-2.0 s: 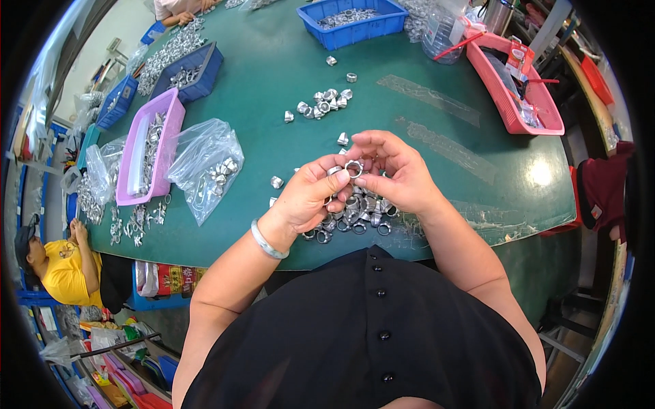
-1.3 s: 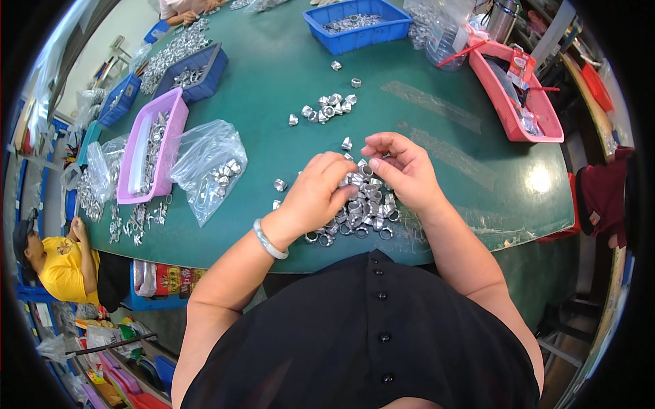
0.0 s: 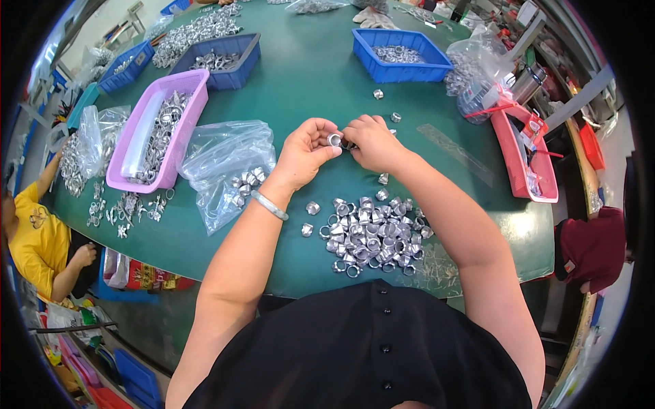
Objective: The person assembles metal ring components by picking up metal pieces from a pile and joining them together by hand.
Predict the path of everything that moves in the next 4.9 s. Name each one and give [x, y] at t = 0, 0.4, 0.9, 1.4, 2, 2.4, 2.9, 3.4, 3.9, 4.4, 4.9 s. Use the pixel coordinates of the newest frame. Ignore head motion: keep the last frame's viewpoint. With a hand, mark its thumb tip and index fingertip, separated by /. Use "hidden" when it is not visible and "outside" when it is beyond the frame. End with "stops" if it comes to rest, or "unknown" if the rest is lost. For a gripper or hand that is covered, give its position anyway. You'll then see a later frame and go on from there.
silver metal ring: [335, 140] [337, 140] [346, 148] [345, 153] [339, 165] [336, 166] [347, 180] [345, 175] [346, 173] [342, 153] [355, 180]
silver metal ring: [349, 144] [361, 136] [367, 150] [363, 155] [373, 160] [368, 163] [367, 164] [364, 160] [365, 155] [362, 157] hidden
left hand: [338, 150]/[336, 129] [343, 150]/[335, 121] [353, 161]/[348, 134] [354, 166]/[348, 145] [348, 144]/[354, 155] [347, 148]/[353, 150] [358, 155]/[367, 168] [354, 152]/[363, 162] [353, 149]/[363, 158] [362, 162]/[354, 150] [360, 189]/[365, 177]
right hand: [357, 148]/[343, 141] [363, 149]/[358, 133] [372, 157]/[370, 145] [367, 164]/[370, 136] [363, 167]/[371, 134] [360, 172]/[369, 134] [359, 176]/[376, 125] [362, 171]/[363, 144] [367, 163]/[365, 148] [366, 169]/[361, 150] [392, 145]/[387, 129]

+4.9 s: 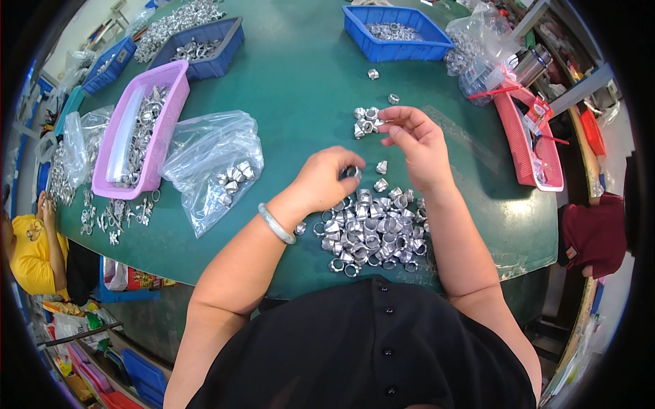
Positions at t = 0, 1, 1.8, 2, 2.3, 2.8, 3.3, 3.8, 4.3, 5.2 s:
small bunch of silver metal rings: hidden [346, 143] [360, 135] [362, 140] [362, 141] [364, 139] [362, 138] [365, 132] [360, 136] [348, 152]
left hand: [356, 179]/[362, 166] [335, 151]/[328, 140] [342, 142]/[336, 117] [345, 150]/[339, 113] [347, 150]/[340, 111] [343, 151]/[341, 111] [335, 141]/[339, 133] outside/[356, 11] [349, 128]/[348, 137] [357, 158]/[343, 150]
right hand: [390, 130]/[384, 113] [348, 149]/[342, 137] [356, 149]/[351, 135] [356, 152]/[352, 137] [356, 152]/[352, 137] [356, 151]/[352, 138] [355, 148]/[353, 133] [356, 144]/[355, 130] [350, 148]/[351, 131] [352, 159]/[347, 140]

